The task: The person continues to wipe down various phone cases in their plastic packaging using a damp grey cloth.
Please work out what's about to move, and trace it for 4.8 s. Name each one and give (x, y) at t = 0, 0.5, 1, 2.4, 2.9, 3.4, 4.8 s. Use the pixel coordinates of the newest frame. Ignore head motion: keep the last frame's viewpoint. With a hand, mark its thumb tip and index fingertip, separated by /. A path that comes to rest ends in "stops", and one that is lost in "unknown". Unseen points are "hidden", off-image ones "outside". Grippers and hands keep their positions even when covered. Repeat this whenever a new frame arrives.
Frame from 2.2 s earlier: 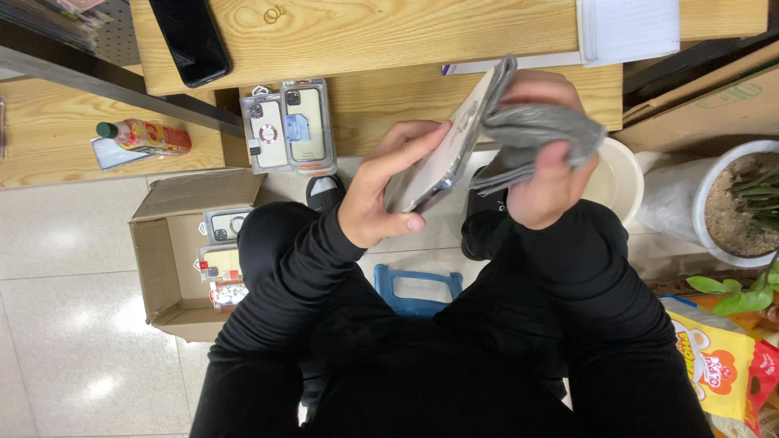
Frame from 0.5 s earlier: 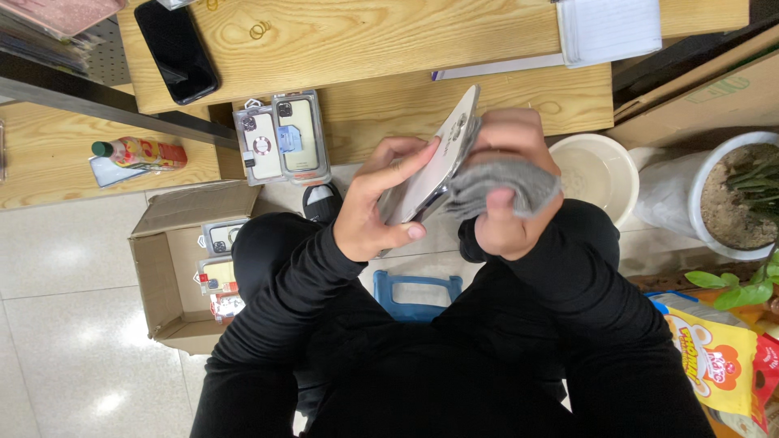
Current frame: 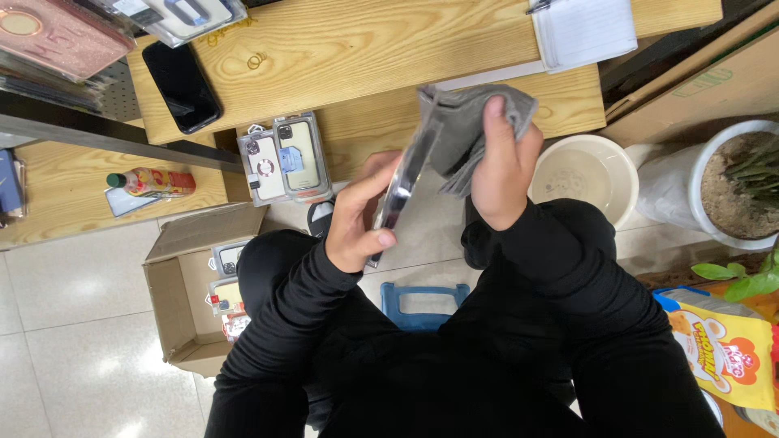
phone case in clear SULADA packaging: (404, 176) (416, 179) (396, 178) (407, 185) (390, 183) (370, 212) (372, 198)
grey cloth: (472, 124) (469, 168) (427, 182) (464, 170) (484, 116) (454, 171) (498, 124)
left hand: (396, 254)/(410, 160) (423, 226)/(415, 155) (391, 203)/(398, 142) (395, 212)/(424, 157) (343, 193)/(414, 168) (321, 195)/(426, 189) (321, 178)/(423, 184)
right hand: (507, 119)/(489, 139) (474, 175)/(443, 163) (419, 215)/(406, 178) (473, 188)/(433, 160) (531, 99)/(524, 101) (478, 214)/(418, 167) (554, 110)/(539, 102)

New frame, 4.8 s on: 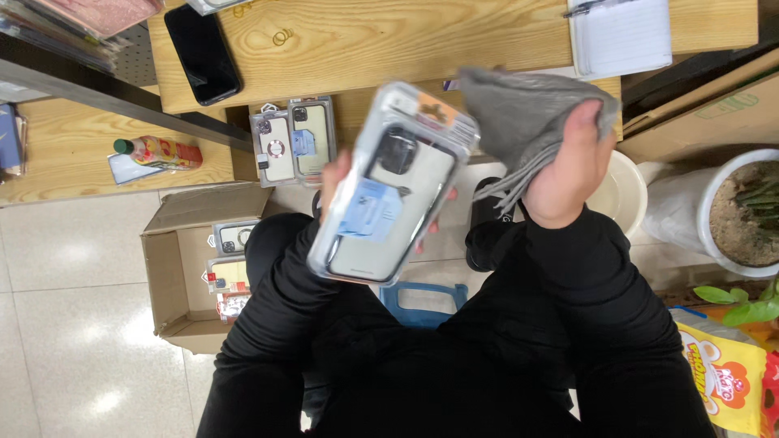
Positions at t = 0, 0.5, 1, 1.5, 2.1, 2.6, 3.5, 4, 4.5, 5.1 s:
phone case in clear SULADA packaging: (392, 185) (390, 203) (383, 196) (416, 209) (393, 198) (383, 188) (425, 202) (406, 193) (404, 145) (306, 100)
grey cloth: (529, 122) (476, 151) (510, 165) (464, 153) (484, 154) (496, 151) (466, 130) (458, 128) (483, 126) (426, 175)
left hand: (343, 160)/(445, 177) (353, 169)/(452, 186) (319, 169)/(447, 181) (408, 192)/(456, 187) (349, 187)/(443, 179) (328, 194)/(439, 167) (428, 238)/(449, 149) (398, 220)/(447, 143) (350, 140)/(386, 134) (247, 97)/(276, 66)
right hand: (591, 112)/(574, 103) (486, 191)/(436, 148) (534, 197)/(467, 162) (479, 205)/(434, 141) (502, 178)/(442, 136) (537, 153)/(458, 133) (490, 150)/(446, 104) (495, 119)/(467, 117) (475, 122)/(452, 100) (422, 169)/(400, 147)

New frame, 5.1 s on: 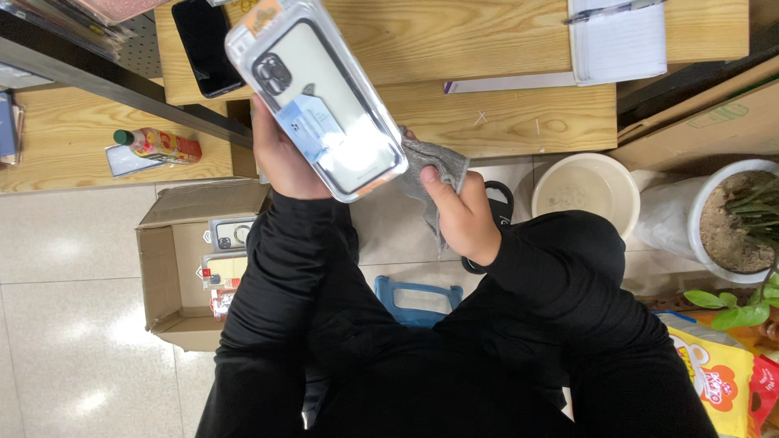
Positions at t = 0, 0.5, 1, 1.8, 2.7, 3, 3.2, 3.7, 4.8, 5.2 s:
phone case in clear SULADA packaging: (316, 97) (428, 153) (308, 95) (273, 130) (284, 117) (319, 126) (285, 130) (297, 104) (414, 165) (437, 170)
grey cloth: (432, 174) (503, 95) (428, 171) (400, 210) (405, 198) (433, 155) (406, 199) (420, 176) (426, 150) (513, 105)
left hand: (259, 93)/(288, 63) (376, 133)/(415, 136) (244, 103)/(271, 62) (267, 197)/(261, 91) (242, 148)/(262, 80) (282, 159)/(310, 89) (283, 185)/(265, 98) (258, 94)/(303, 80) (420, 138)/(424, 98) (436, 154)/(430, 109)
right hand: (428, 168)/(407, 147) (512, 111)/(496, 57) (430, 168)/(409, 135) (420, 190)/(397, 174) (435, 167)/(397, 161) (452, 140)/(417, 121) (423, 176)/(397, 161) (443, 156)/(426, 151) (426, 200)/(419, 147) (522, 120)/(524, 92)

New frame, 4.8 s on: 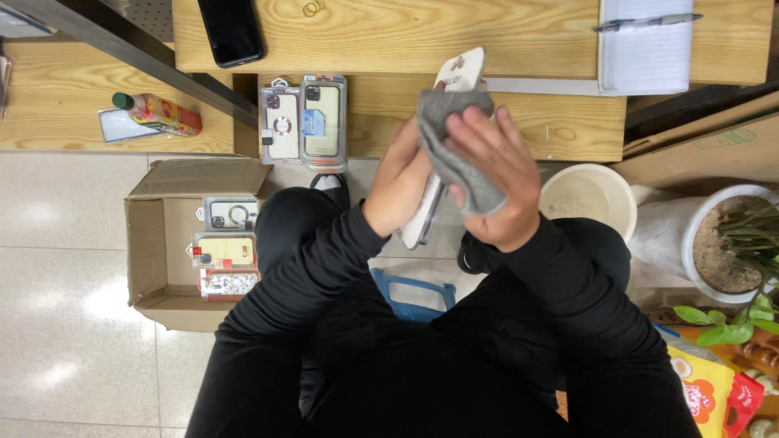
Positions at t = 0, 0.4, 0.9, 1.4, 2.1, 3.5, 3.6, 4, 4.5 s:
phone case in clear SULADA packaging: (436, 158) (461, 166) (435, 157) (463, 189) (472, 196) (391, 97) (362, 81) (380, 82) (380, 119)
grey cloth: (456, 144) (545, 107) (443, 157) (512, 124) (523, 126) (477, 147) (460, 161) (482, 149) (403, 191)
left hand: (447, 132)/(453, 91) (464, 149)/(458, 103) (437, 137)/(450, 118) (485, 218)/(481, 132) (467, 254)/(495, 149) (342, 84)/(376, 86) (301, 75)/(336, 66) (313, 82)/(344, 50) (335, 97)/(402, 78)
right hand: (452, 195)/(448, 140) (553, 123)/(557, 95) (445, 219)/(434, 166) (531, 167)/(503, 105) (554, 128)/(500, 118) (479, 141)/(455, 128) (470, 154)/(452, 136) (491, 136)/(475, 125) (387, 258)/(366, 212)

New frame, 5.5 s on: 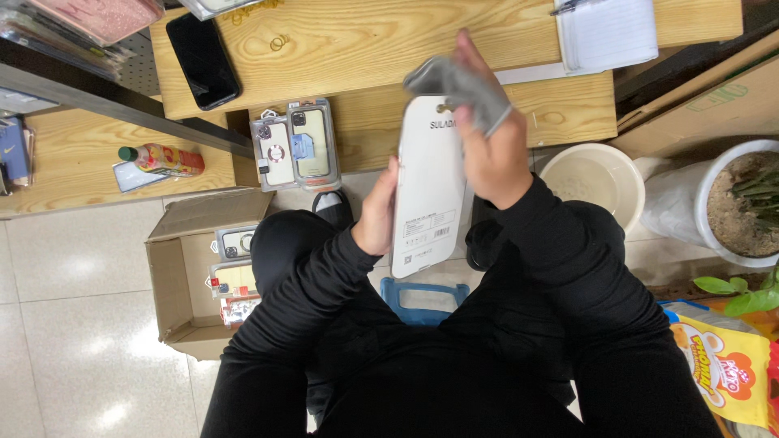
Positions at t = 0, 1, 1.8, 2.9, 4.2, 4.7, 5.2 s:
phone case in clear SULADA packaging: (432, 183) (355, 135) (426, 210) (290, 112) (339, 125) (303, 113) (363, 127)
grey cloth: (460, 91) (368, 195) (428, 116) (380, 178) (361, 206) (403, 187) (382, 167)
left hand: (394, 165)/(440, 161) (297, 124)/(360, 100) (404, 171)/(422, 146) (263, 126)/(290, 93) (286, 98)/(334, 84) (258, 89)/(309, 74) (322, 111)/(369, 94)
right hand: (463, 109)/(455, 70) (358, 262)/(337, 209) (417, 189)/(402, 118) (377, 213)/(364, 168) (358, 269)/(331, 231) (412, 208)/(389, 180) (375, 225)/(357, 167)

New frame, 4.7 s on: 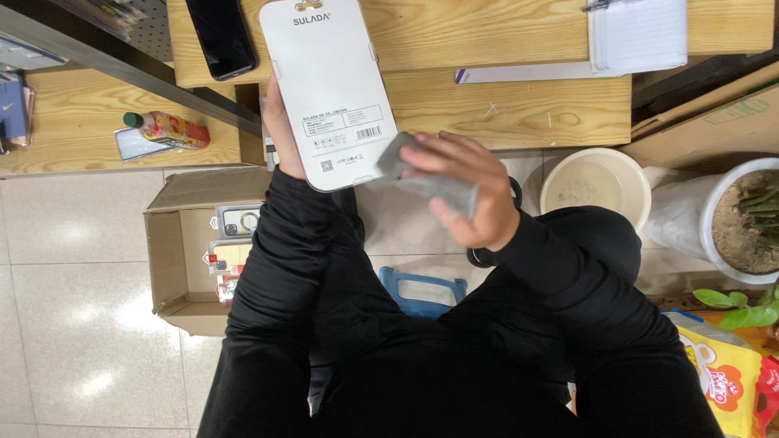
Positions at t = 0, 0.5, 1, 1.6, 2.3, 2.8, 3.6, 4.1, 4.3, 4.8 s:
phone case in clear SULADA packaging: (329, 91) (389, 112) (449, 177) (443, 128) (431, 111) (457, 147) (404, 121) (351, 106) (343, 99) (405, 143)
grey cloth: (426, 176) (405, 155) (475, 96) (493, 124) (489, 126) (482, 108) (413, 162) (388, 219) (459, 190) (456, 115)
left hand: (285, 62)/(338, 51) (349, 91)/(398, 78) (420, 155)/(456, 136) (451, 155)/(415, 78) (461, 161)/(398, 69) (460, 201)/(444, 99) (359, 103)/(406, 96) (302, 80)/(350, 69) (295, 78)/(349, 56) (364, 126)/(400, 121)
right hand: (434, 198)/(412, 168) (393, 214)/(379, 152) (466, 133)/(474, 75) (514, 142)/(475, 111) (510, 149)/(476, 116) (524, 117)/(465, 96) (397, 222)/(375, 176) (403, 280)/(364, 245) (497, 190)/(486, 180) (443, 160)/(441, 98)

